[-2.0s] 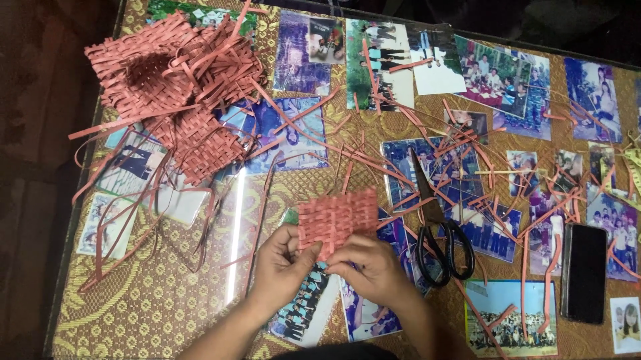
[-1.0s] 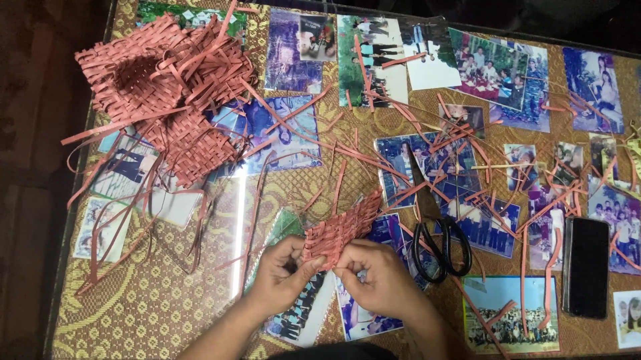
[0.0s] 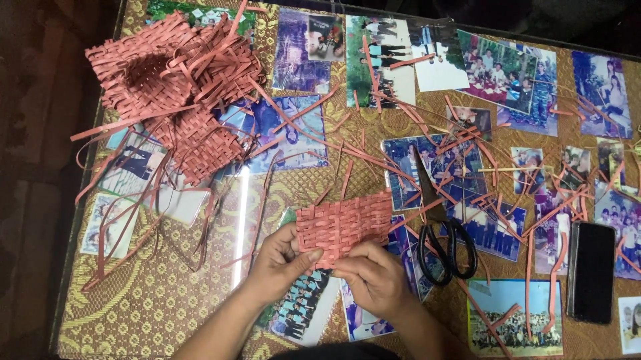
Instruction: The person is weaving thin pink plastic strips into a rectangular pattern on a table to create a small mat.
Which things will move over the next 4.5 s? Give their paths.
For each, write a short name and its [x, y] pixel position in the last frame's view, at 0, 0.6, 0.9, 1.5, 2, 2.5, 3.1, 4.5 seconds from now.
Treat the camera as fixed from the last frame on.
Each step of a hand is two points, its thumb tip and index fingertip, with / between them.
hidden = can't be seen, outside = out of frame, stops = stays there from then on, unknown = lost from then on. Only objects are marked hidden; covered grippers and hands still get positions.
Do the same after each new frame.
small rectangular pink woven mat: [344, 227] [336, 217] [336, 217] [337, 215] [339, 220] [337, 220] [336, 222] [301, 190]
left hand: [319, 254]/[315, 248] [319, 248]/[315, 237] [319, 248]/[314, 238] [321, 252]/[320, 230] [316, 250]/[308, 248] [317, 254]/[320, 237] [317, 252]/[320, 238] [291, 227]/[286, 211]
right hand: [336, 271]/[338, 264] [341, 257]/[342, 254] [341, 257]/[341, 252] [335, 261]/[339, 256] [328, 264]/[332, 254] [333, 260]/[332, 260] [325, 262]/[326, 260] [368, 240]/[365, 237]

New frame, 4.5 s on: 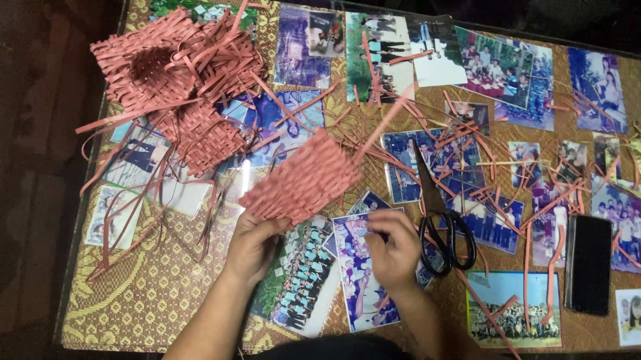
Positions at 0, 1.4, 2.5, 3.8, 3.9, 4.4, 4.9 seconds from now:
small rectangular pink woven mat: [301, 182] [342, 203] [294, 191] [325, 237] [328, 233] [332, 230] [326, 225]
left hand: [291, 218]/[287, 202] [326, 264]/[306, 255] [305, 233]/[311, 231] [306, 228]/[313, 201] [283, 212]/[312, 198] [328, 243]/[328, 252] [321, 240]/[313, 268]
right hand: [368, 230]/[365, 227] [377, 242]/[380, 231] [328, 274]/[331, 263] [337, 245]/[331, 244] [344, 236]/[341, 237] [340, 245]/[337, 242] [337, 250]/[332, 246]

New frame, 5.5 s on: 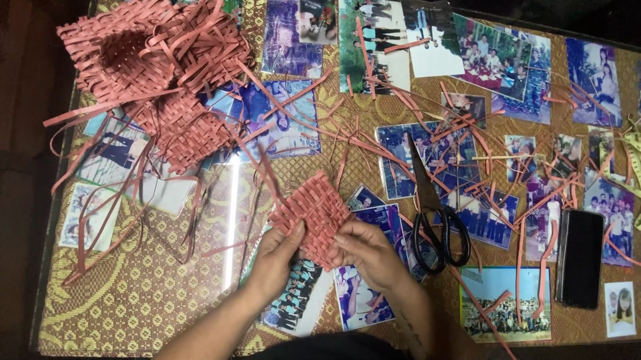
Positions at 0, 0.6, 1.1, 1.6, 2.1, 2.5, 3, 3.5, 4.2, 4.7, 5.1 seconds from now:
small rectangular pink woven mat: [314, 219] [316, 239] [319, 228] [317, 221] [320, 225] [314, 222] [316, 228] [317, 242] [313, 252] [317, 233] [313, 230]
left hand: [301, 227]/[300, 256] [317, 252]/[321, 243] [319, 246]/[317, 253] [312, 235]/[318, 249] [311, 229]/[316, 220] [296, 221]/[299, 210] [298, 233]/[298, 218] [310, 250]/[322, 239] [310, 259]/[324, 245] [302, 238]/[314, 231] [312, 240]/[312, 225]
right hand: [336, 238]/[333, 248] [333, 246]/[328, 253] [333, 249]/[330, 258] [329, 243]/[331, 255] [328, 247]/[338, 258] [332, 244]/[343, 259] [334, 245]/[346, 262] [333, 252]/[341, 264] [337, 257]/[344, 270] [335, 254]/[339, 255] [337, 243]/[337, 251]

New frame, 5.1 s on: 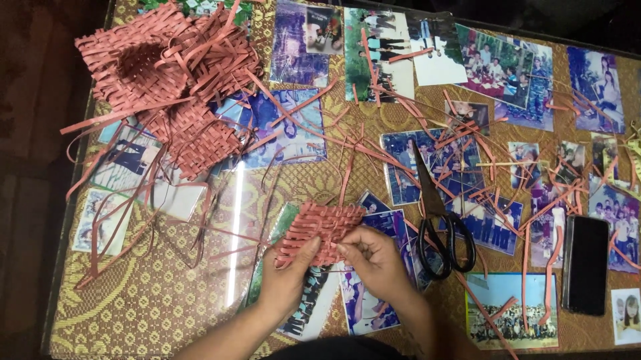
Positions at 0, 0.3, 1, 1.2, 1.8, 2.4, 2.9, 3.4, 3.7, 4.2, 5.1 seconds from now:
small rectangular pink woven mat: [317, 234] [316, 235] [319, 234] [318, 236] [319, 244] [316, 235] [305, 227] [309, 220] [326, 256] [334, 284] [330, 276]
left hand: [316, 244]/[316, 230] [309, 248]/[278, 236] [307, 241]/[293, 224] [309, 242]/[300, 223] [320, 254]/[319, 235] [291, 234]/[310, 236] [306, 230]/[308, 208] [302, 229]/[307, 220] [322, 257]/[322, 249] [338, 266]/[328, 279] [311, 267]/[330, 274]
right hand: [341, 247]/[340, 255] [338, 246]/[342, 256] [348, 255]/[341, 248] [344, 257]/[340, 253] [340, 258]/[347, 262] [350, 243]/[356, 245] [334, 249]/[342, 220] [333, 263]/[329, 251] [387, 218]/[380, 209] [379, 238]/[378, 236] [396, 283]/[416, 283]

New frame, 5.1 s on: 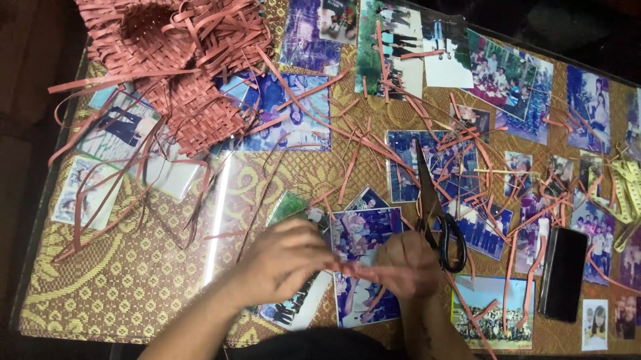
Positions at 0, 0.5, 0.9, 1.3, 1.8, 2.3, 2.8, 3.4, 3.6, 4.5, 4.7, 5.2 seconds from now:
small rectangular pink woven mat: [335, 267] [308, 216] [331, 187] [329, 184] [313, 174] [333, 191] [325, 200] [311, 208] [312, 206] [314, 213] [317, 218] [307, 209]
left hand: [319, 256]/[337, 265] [307, 243]/[300, 235] [305, 213]/[308, 213] [313, 217]/[319, 211] [308, 216]/[309, 217] [324, 229]/[315, 238] [316, 220]/[323, 215] [317, 225]/[319, 237] [325, 220]/[324, 236] [321, 234]/[297, 199] [323, 237]/[329, 231] [315, 231]/[300, 189]
right hand: [400, 278]/[418, 280] [389, 286]/[378, 289] [332, 275]/[330, 271] [315, 288]/[306, 285] [352, 262]/[346, 252] [351, 244]/[342, 249] [336, 241]/[330, 242] [340, 230]/[338, 239] [344, 229]/[344, 237] [345, 234]/[353, 247] [348, 238]/[359, 254] [361, 235]/[369, 248]

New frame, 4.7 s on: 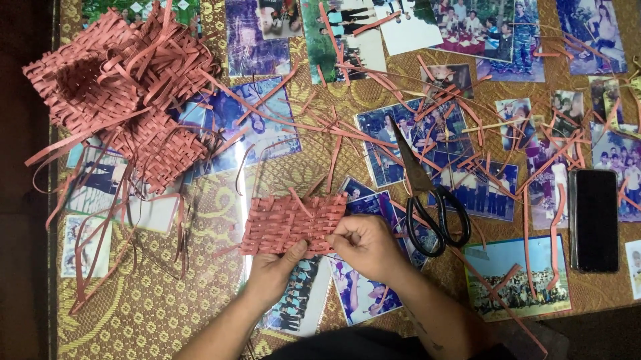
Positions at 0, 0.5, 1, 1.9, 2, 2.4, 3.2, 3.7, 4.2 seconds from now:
small rectangular pink woven mat: [293, 225] [279, 219] [278, 221] [293, 234] [293, 233] [282, 223] [285, 226] [284, 229] [284, 233]
left hand: [303, 243]/[312, 234] [290, 239]/[273, 200] [289, 236]/[290, 221] [305, 253]/[311, 235] [305, 250]/[309, 229] [292, 243]/[280, 268] [300, 244]/[293, 236] [302, 245]/[290, 259] [298, 246]/[295, 231]
right hand: [328, 238]/[341, 253] [339, 233]/[350, 245] [327, 245]/[337, 259] [325, 246]/[343, 262] [325, 245]/[342, 260] [324, 243]/[334, 247] [331, 234]/[339, 239] [329, 236]/[339, 239] [329, 243]/[340, 252]

